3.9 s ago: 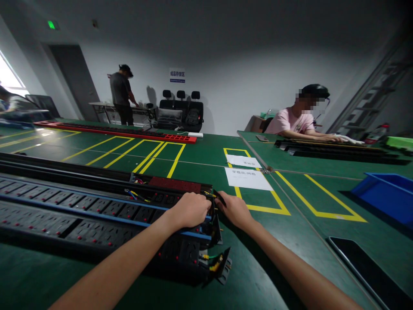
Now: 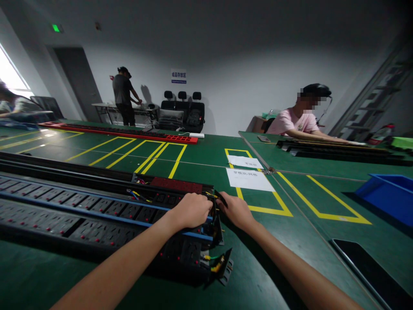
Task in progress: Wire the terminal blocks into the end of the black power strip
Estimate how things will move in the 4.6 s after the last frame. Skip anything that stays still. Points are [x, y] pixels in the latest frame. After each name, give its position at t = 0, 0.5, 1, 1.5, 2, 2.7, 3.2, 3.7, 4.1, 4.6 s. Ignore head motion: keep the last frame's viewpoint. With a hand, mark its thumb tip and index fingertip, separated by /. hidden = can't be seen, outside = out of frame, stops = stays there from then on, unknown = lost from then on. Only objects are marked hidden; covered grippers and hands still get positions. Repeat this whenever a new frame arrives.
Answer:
black metal end bracket: [225, 267] [225, 267] [225, 267] [225, 267] [225, 267] [225, 267] [225, 267] [225, 267] [225, 267] [227, 259]
right hand: [219, 200]/[219, 199] [219, 200]/[219, 199] [219, 201]/[218, 199] [219, 200]/[218, 199] [219, 199]/[218, 198] [219, 199]/[218, 198] [219, 200]/[218, 196] [224, 195]/[220, 192] [226, 200]/[225, 206] [228, 256]/[223, 261]

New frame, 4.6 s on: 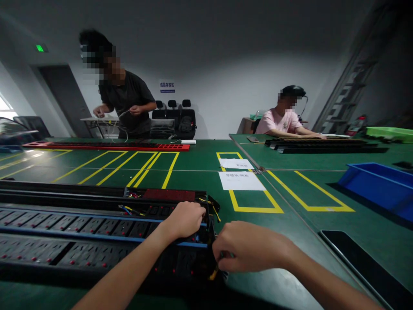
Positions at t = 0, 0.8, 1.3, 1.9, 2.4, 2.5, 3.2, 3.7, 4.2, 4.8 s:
black metal end bracket: [221, 265] [241, 272] [247, 256] [252, 240] stops
black metal end bracket: [212, 232] [212, 232] [212, 232] [212, 232] [218, 244] [222, 242] [240, 220] hidden hidden [244, 208]
black metal end bracket: [214, 204] [214, 204] [214, 204] [214, 204] [214, 204] [214, 204] [214, 204] [214, 204] [229, 199] [229, 198]
right hand: [222, 262]/[218, 268] [237, 258]/[240, 261] unknown

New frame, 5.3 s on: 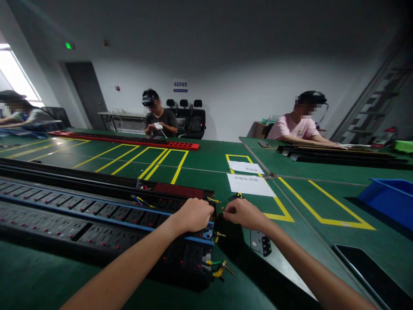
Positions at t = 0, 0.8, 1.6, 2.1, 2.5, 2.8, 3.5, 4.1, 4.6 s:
left hand: [208, 213]/[207, 218] [208, 213]/[207, 219] [208, 210]/[208, 215] [207, 209]/[211, 211] [209, 210]/[211, 214] [216, 210]/[211, 215] [211, 211]/[210, 214] [209, 211]/[211, 212] [207, 209]/[210, 211]
right hand: [227, 213]/[229, 218] [249, 196]/[252, 202] [222, 206]/[223, 209] [227, 209]/[233, 214] [251, 206]/[245, 204] [250, 210]/[250, 212] [249, 209]/[249, 210] [219, 232]/[220, 236] [217, 232]/[214, 234]

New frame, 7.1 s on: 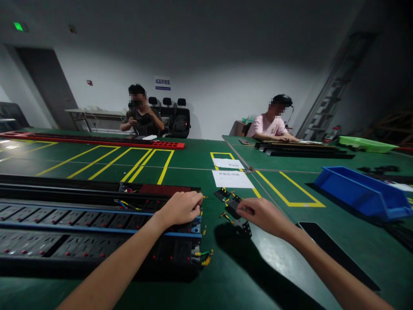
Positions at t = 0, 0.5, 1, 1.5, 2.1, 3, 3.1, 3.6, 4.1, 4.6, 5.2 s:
left hand: [196, 206]/[197, 207] [196, 208]/[198, 208] [200, 210]/[197, 210] [197, 207]/[200, 206] [199, 206]/[200, 206] [205, 209]/[198, 212] stops
right hand: [239, 209]/[239, 214] [249, 208]/[248, 214] [256, 206]/[254, 210] [255, 206]/[255, 211] [253, 208]/[255, 212] [252, 209]/[252, 213] stops

